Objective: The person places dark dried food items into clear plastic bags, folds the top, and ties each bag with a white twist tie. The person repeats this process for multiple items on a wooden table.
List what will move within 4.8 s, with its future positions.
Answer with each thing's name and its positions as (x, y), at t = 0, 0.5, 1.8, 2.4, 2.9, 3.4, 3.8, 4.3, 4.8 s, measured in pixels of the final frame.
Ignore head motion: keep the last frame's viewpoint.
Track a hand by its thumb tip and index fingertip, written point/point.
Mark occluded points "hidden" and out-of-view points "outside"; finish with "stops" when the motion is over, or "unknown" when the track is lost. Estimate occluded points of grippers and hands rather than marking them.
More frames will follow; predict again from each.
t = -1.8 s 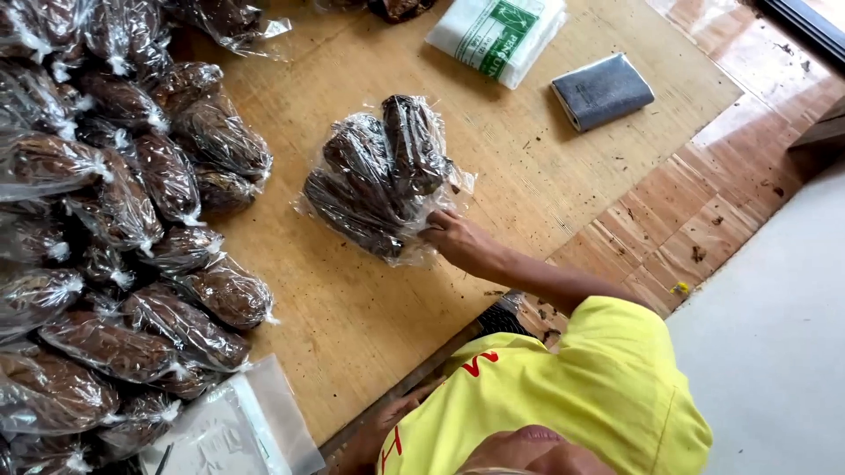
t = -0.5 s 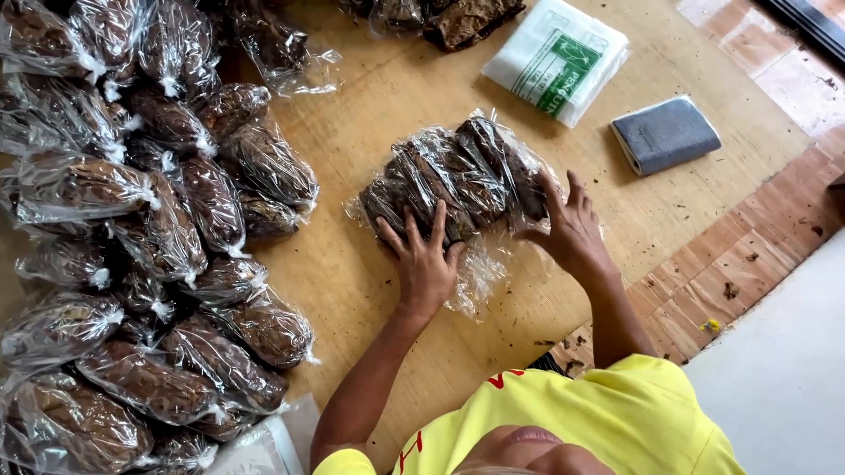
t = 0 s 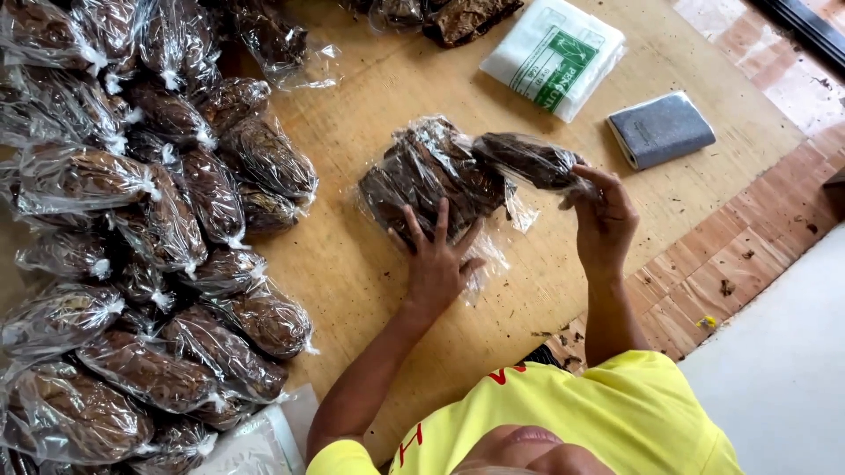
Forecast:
clear bag of dark dried food: (531, 161) (447, 218) (457, 333) (445, 329) (448, 331) (455, 338) (459, 344) (459, 345) (451, 339)
bunch of open bags of dried food: (428, 182) (439, 166) stops
left hand: (489, 260)/(481, 217) (467, 300)/(384, 256) (465, 364)/(442, 332) (469, 362)/(451, 358) (467, 364)/(445, 345) (476, 382)/(458, 340) (479, 374)/(461, 334) (484, 388)/(464, 339) (477, 372)/(457, 350)
right hand: (571, 191)/(576, 164) (503, 244)/(488, 244) (461, 324)/(457, 305) (427, 299)/(415, 300) (424, 312)/(420, 309) (436, 280)/(429, 281) (433, 274)/(431, 281) (436, 269)/(433, 277) (430, 260)/(428, 275)

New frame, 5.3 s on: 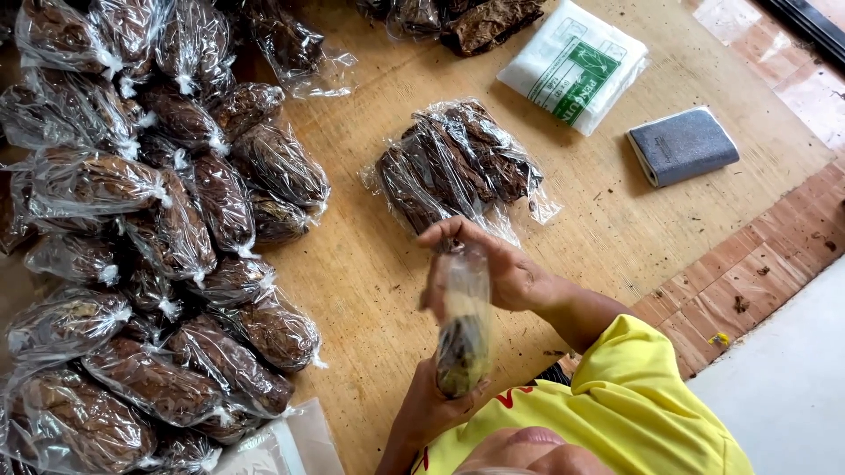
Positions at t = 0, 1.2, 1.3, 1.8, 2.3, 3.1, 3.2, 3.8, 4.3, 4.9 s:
clear bag of dark dried food: (463, 340) (471, 349) (473, 346) (479, 356) (480, 387) (461, 434) (463, 438) (494, 436) (465, 429) (454, 428)
left hand: (491, 386)/(479, 375) (497, 383)/(474, 340) (497, 383)/(484, 357) (503, 387)/(478, 361) (506, 416)/(497, 369) (488, 427)/(448, 368) (485, 424)/(477, 407) (471, 380)/(471, 352) (464, 368)/(479, 376) (461, 376)/(475, 372)
right hand: (491, 259)/(432, 255) (461, 335)/(452, 339) (461, 318)/(452, 322) (466, 312)/(450, 304) (458, 365)/(445, 367) (442, 449)/(428, 455) (450, 452)/(433, 458) (420, 404)/(415, 389) (444, 268)/(430, 264) (454, 291)/(442, 294)

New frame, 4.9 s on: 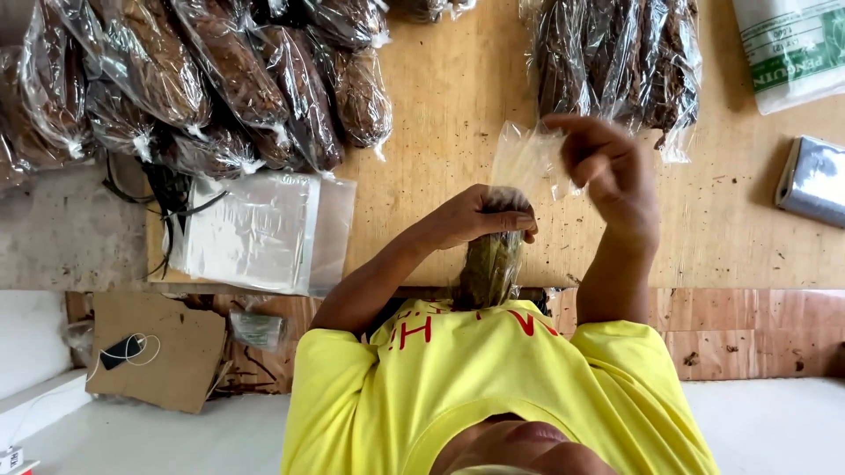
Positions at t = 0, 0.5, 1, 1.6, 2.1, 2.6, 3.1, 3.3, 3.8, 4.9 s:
clear bag of dark dried food: (491, 261) (536, 301) (506, 277) (475, 275) (461, 229) (510, 219) (566, 199) (582, 164) (614, 239) (543, 233)
left hand: (532, 222)/(542, 229) (570, 303)/(555, 298) (535, 230)/(512, 259) (539, 280)/(509, 297) (552, 321)/(518, 290) (579, 297)/(545, 275) (539, 217)/(562, 195) (538, 202)/(562, 182) (534, 165)/(539, 164) (533, 173)/(528, 162)
right hand: (583, 143)/(562, 142) (550, 266)/(538, 263) (522, 239)/(559, 241) (587, 226)/(588, 233) (627, 333)/(615, 305) (682, 312)/(640, 299) (607, 225)/(599, 212) (599, 211)/(591, 189) (552, 168)/(538, 175) (549, 181)/(544, 172)

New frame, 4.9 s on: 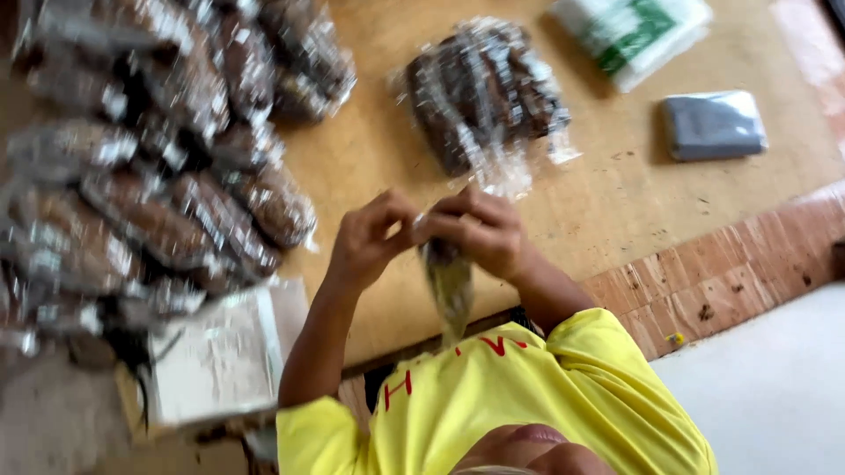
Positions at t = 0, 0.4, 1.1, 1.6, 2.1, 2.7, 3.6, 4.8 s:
clear bag of dark dried food: (449, 282) (426, 224) (447, 288) (439, 287) (421, 288) (424, 295) (420, 295) (411, 287)
left hand: (425, 233)/(417, 226) (394, 207)/(393, 204) (416, 244)/(412, 242) (402, 227)/(403, 226) (389, 226)/(388, 223) (407, 233)/(403, 232) (406, 233)/(409, 229) (410, 235)/(394, 216)
right hand: (430, 241)/(423, 234) (411, 184)/(408, 179) (421, 244)/(422, 235) (407, 238)/(414, 232) (408, 227)/(406, 218) (422, 228)/(418, 221) (418, 217)/(418, 221) (414, 198)/(415, 199)

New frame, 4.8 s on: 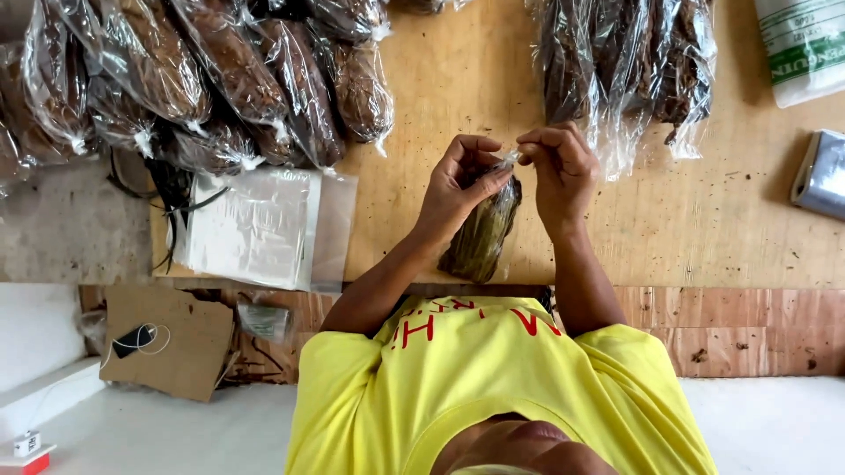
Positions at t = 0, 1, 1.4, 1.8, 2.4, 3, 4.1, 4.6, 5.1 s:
clear bag of dark dried food: (483, 230) (478, 207) (490, 194) (496, 208) (504, 213) (504, 220) (548, 232) (553, 234) (552, 241)
left hand: (509, 176)/(498, 149) (482, 142)/(470, 110) (471, 129)/(461, 121) (469, 137)/(471, 133) (478, 148)/(481, 145) (479, 169)/(483, 138) (485, 177)/(489, 169) (477, 171)/(478, 163) (496, 205)/(499, 197)
right hand: (524, 139)/(523, 140) (466, 215)/(490, 148) (475, 202)/(500, 146) (483, 161)/(489, 148) (489, 157)/(494, 153) (498, 165)/(498, 165) (498, 176)/(511, 171) (510, 198)/(520, 194) (520, 209)/(526, 203)

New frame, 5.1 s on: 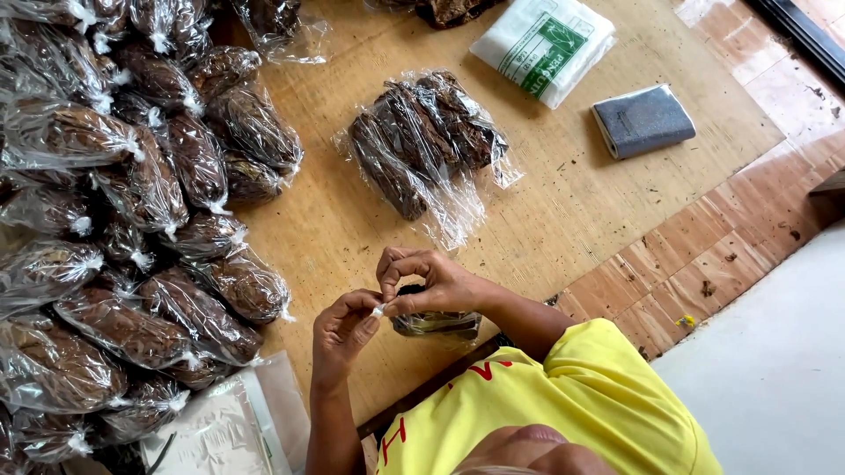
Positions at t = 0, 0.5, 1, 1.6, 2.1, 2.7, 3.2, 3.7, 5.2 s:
clear bag of dark dried food: (433, 317) (431, 315) (431, 323) (421, 318) (385, 314) (394, 339) (408, 358) (409, 346) (430, 380)
left hand: (378, 315)/(378, 306) (378, 309)/(377, 306) (384, 323)/(388, 322) (414, 315)/(429, 305) (369, 309)/(391, 310) (370, 330)/(388, 324) (374, 333)/(364, 307) (428, 338)/(424, 315) (437, 349)/(441, 379)
right hand: (383, 314)/(388, 305) (389, 311)/(390, 303) (397, 322)/(399, 314) (374, 317)/(382, 302) (388, 349)/(369, 256) (388, 361)/(362, 322) (371, 354)/(360, 349) (379, 302)/(372, 298) (384, 344)/(373, 339)

